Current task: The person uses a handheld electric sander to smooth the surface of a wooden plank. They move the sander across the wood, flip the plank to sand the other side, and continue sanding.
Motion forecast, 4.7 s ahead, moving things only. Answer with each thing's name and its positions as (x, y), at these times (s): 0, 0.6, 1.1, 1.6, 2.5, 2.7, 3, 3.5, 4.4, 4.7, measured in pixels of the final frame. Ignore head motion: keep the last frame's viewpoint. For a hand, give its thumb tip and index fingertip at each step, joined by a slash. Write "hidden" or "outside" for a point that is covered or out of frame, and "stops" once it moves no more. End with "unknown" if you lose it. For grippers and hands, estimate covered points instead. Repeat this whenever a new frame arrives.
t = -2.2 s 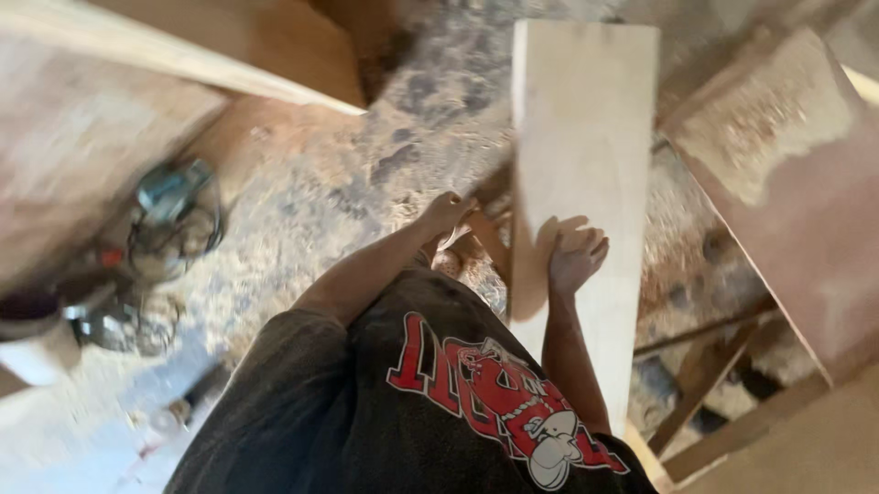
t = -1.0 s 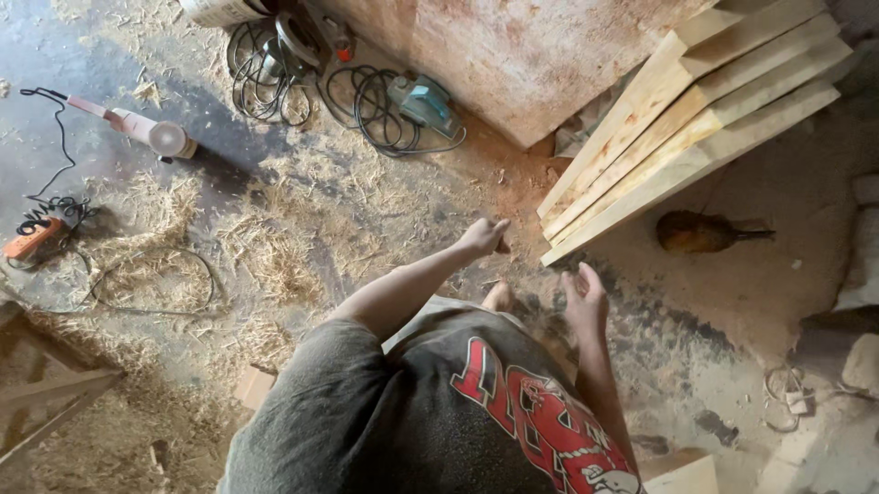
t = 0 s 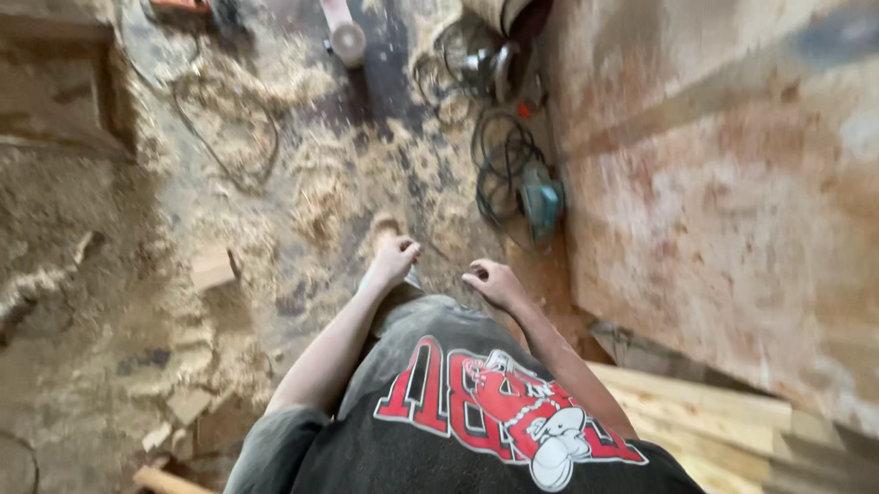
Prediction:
left hand: (417, 246)/(417, 250) (387, 17)/(389, 28) outside outside outside outside outside outside outside outside
right hand: (465, 277)/(475, 264) outside outside outside outside outside outside outside outside outside

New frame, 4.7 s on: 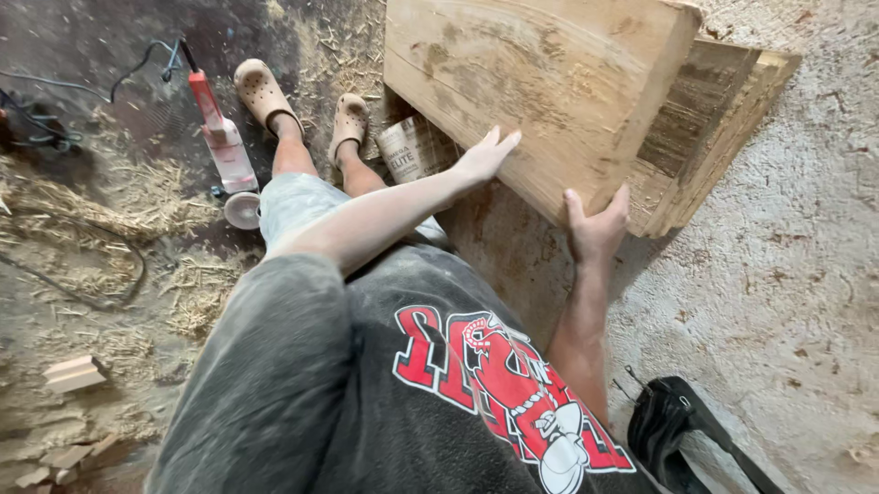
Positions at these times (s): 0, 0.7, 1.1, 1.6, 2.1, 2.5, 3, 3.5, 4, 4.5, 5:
wide rough wooden plank: (529, 93) (494, 69) (442, 76) (423, 55) (352, 24) outside outside outside outside outside outside
left hand: (516, 132)/(489, 123) (550, 143)/(500, 91) (488, 135)/(425, 64) (469, 126)/(392, 39) (383, 134)/(307, 66) outside outside outside outside outside outside
right hand: (570, 190)/(606, 178) (514, 188)/(556, 173) (496, 128)/(472, 137) (383, 76)/(366, 92) (345, 82)/(325, 83) (123, 115)/(84, 99) outside outside outside outside outside

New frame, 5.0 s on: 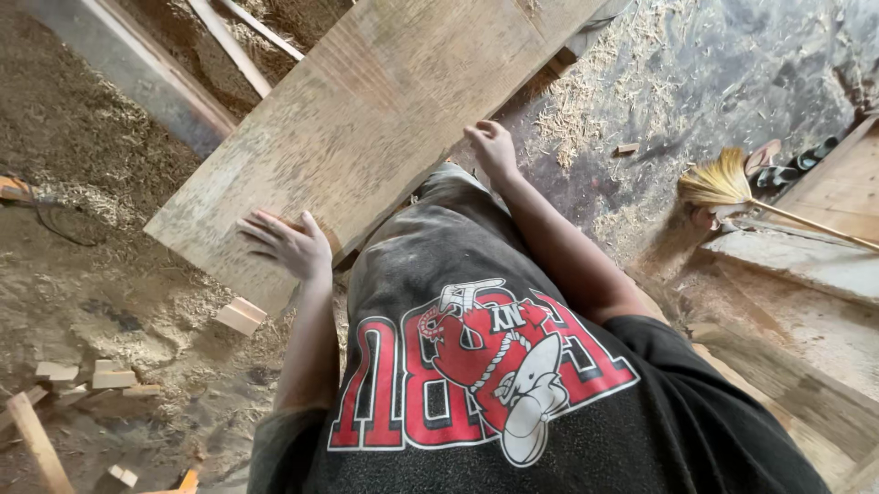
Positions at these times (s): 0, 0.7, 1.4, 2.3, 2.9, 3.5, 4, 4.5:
wide rough wooden plank: (385, 117) (419, 83) (396, 89) (423, 51) stops
left hand: (304, 208)/(248, 210) (339, 56)/(292, 54) (331, 38)/(290, 50) (374, 66)/(326, 20) (372, 64)/(326, 19) (378, 63)/(337, 16) (382, 64)/(346, 15) (444, 70)/(427, 16)
right hand: (469, 128)/(479, 121) (485, 56)/(518, 7) outside (460, 12)/outside stops

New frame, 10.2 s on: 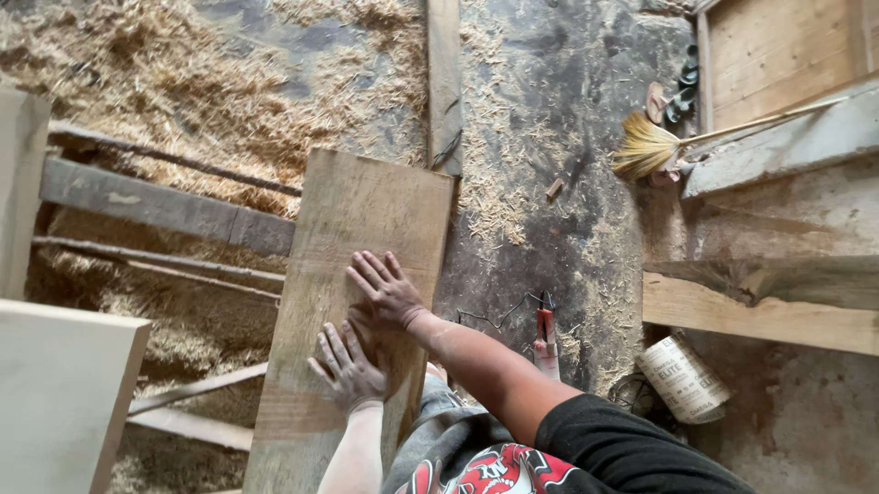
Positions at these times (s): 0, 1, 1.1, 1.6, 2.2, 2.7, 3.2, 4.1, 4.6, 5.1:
wide rough wooden plank: (350, 357) (350, 357) (350, 357) (350, 357) (367, 378) (365, 391) (356, 399) (390, 381) (378, 397) (235, 417)
left hand: (383, 344)/(343, 321) (372, 347)/(346, 321) (374, 347)/(346, 320) (376, 331)/(336, 319) (290, 396)/(258, 404) (313, 420)/(273, 449) (332, 416)/(293, 450) (321, 420)/(306, 437) (462, 444)/(400, 420) (226, 426)/(180, 446)
right hand: (351, 308)/(351, 266) (354, 305)/(354, 261) (354, 303)/(355, 260) (353, 297)/(353, 254) (361, 288)/(358, 249) (382, 302)/(384, 257) (457, 279)/(461, 278) (449, 333)/(444, 337) (445, 354)/(441, 355) (357, 344)/(348, 357)

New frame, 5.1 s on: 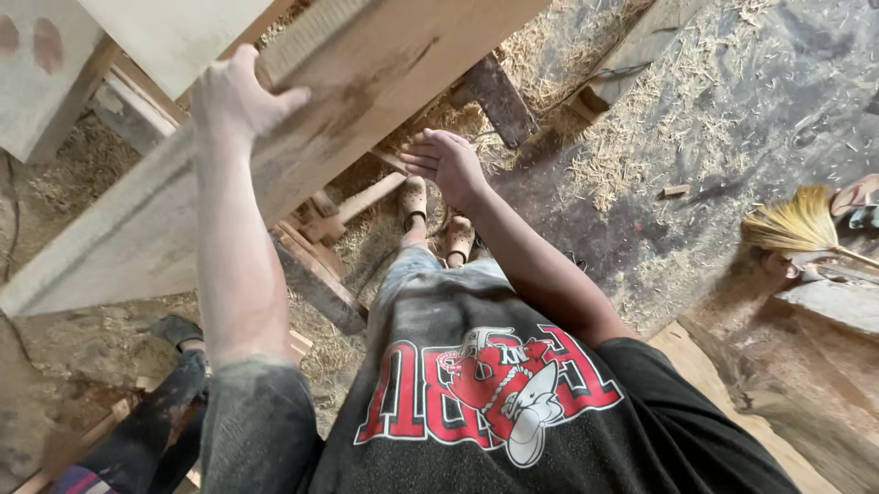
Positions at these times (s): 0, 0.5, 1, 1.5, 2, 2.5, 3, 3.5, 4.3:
wide rough wooden plank: (302, 123) (302, 136) (312, 124) (392, 175) (397, 196) (390, 199) (379, 199) (353, 215) (294, 160)
left hand: (302, 104)/(264, 88) (300, 68)/(254, 42) (290, 41)/(241, 51) (332, 115)/(316, 130) (330, 120)/(323, 148) (340, 111)/(295, 89) (417, 215)/(376, 189) (433, 254)/(400, 231) (365, 231)/(376, 217)
right hand: (433, 133)/(417, 139) (448, 110)/(427, 127) (441, 90)/(408, 81) (486, 170)/(457, 169) (484, 172)/(454, 174) (486, 167)/(458, 170) (492, 198)/(466, 213) (546, 245)/(522, 256) (525, 318)/(505, 323)

